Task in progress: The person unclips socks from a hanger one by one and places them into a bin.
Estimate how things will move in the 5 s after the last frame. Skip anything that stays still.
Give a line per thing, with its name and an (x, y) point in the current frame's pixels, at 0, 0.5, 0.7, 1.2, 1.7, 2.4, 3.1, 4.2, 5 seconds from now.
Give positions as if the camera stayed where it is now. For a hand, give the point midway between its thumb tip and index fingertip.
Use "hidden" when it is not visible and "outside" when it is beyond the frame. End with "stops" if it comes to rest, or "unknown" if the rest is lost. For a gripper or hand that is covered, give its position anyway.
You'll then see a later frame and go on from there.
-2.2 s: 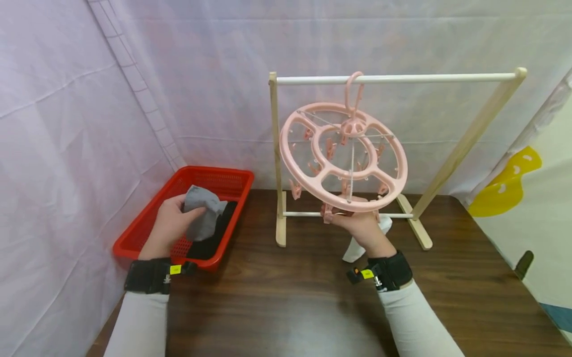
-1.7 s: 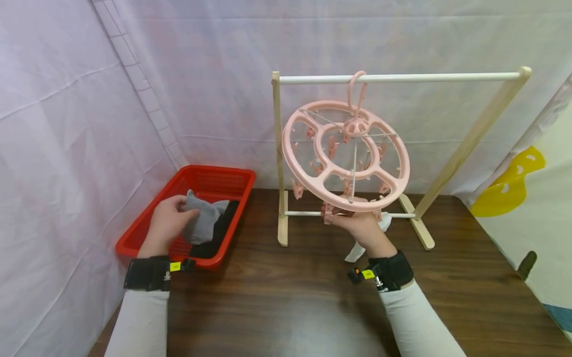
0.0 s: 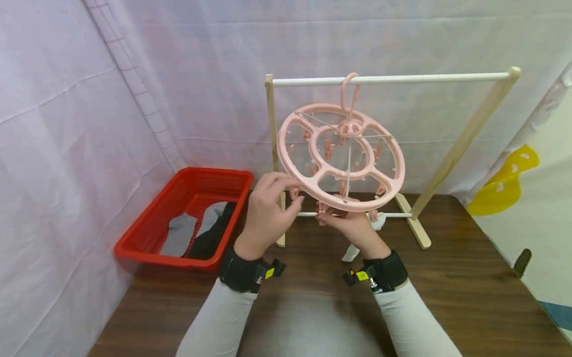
left hand: (299, 190) (318, 191) (320, 191) (320, 191) (318, 189) (316, 187) (311, 186) (306, 183) (296, 178)
right hand: (316, 212) (318, 204) (317, 207) (321, 225) (373, 215) (396, 184) (392, 183) (385, 184) (391, 185)

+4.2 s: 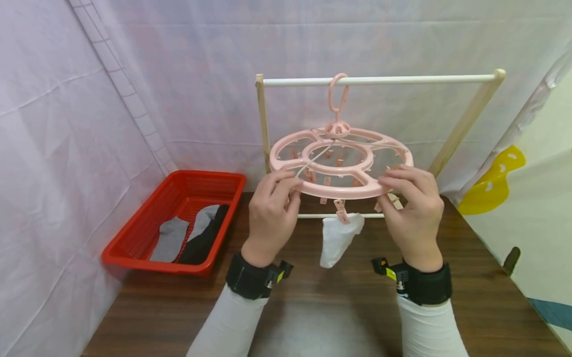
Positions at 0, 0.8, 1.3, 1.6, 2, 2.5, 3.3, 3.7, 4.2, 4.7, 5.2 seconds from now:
white sock: (338, 237) (338, 237) (338, 237) (338, 237) (338, 237) (326, 239) (322, 248) (319, 248) (316, 248) (313, 248) (311, 248)
left hand: (297, 184) (287, 179) (282, 183) (282, 204) (306, 219) (323, 232) (323, 239) stops
right hand: (376, 184) (381, 185) (380, 185) (380, 185) (379, 185) (379, 187) (375, 193) (373, 195) (371, 210) (339, 241) (321, 232)

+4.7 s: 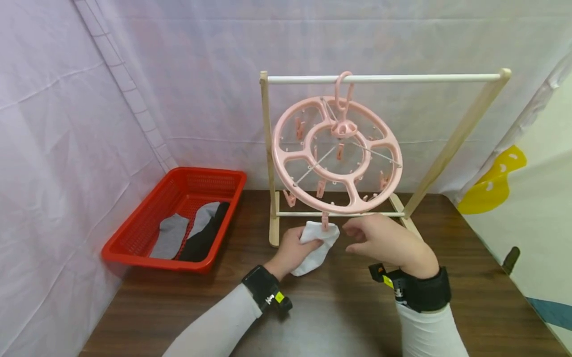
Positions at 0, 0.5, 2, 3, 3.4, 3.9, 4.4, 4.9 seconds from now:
white sock: (316, 246) (316, 246) (317, 245) (311, 242) (295, 238) (280, 233) (242, 212) (203, 196)
left hand: (319, 237) (319, 238) (320, 238) (313, 237) (298, 234) (281, 228) (244, 202) (201, 185)
right hand: (341, 239) (323, 231) (320, 219) (325, 212) stops

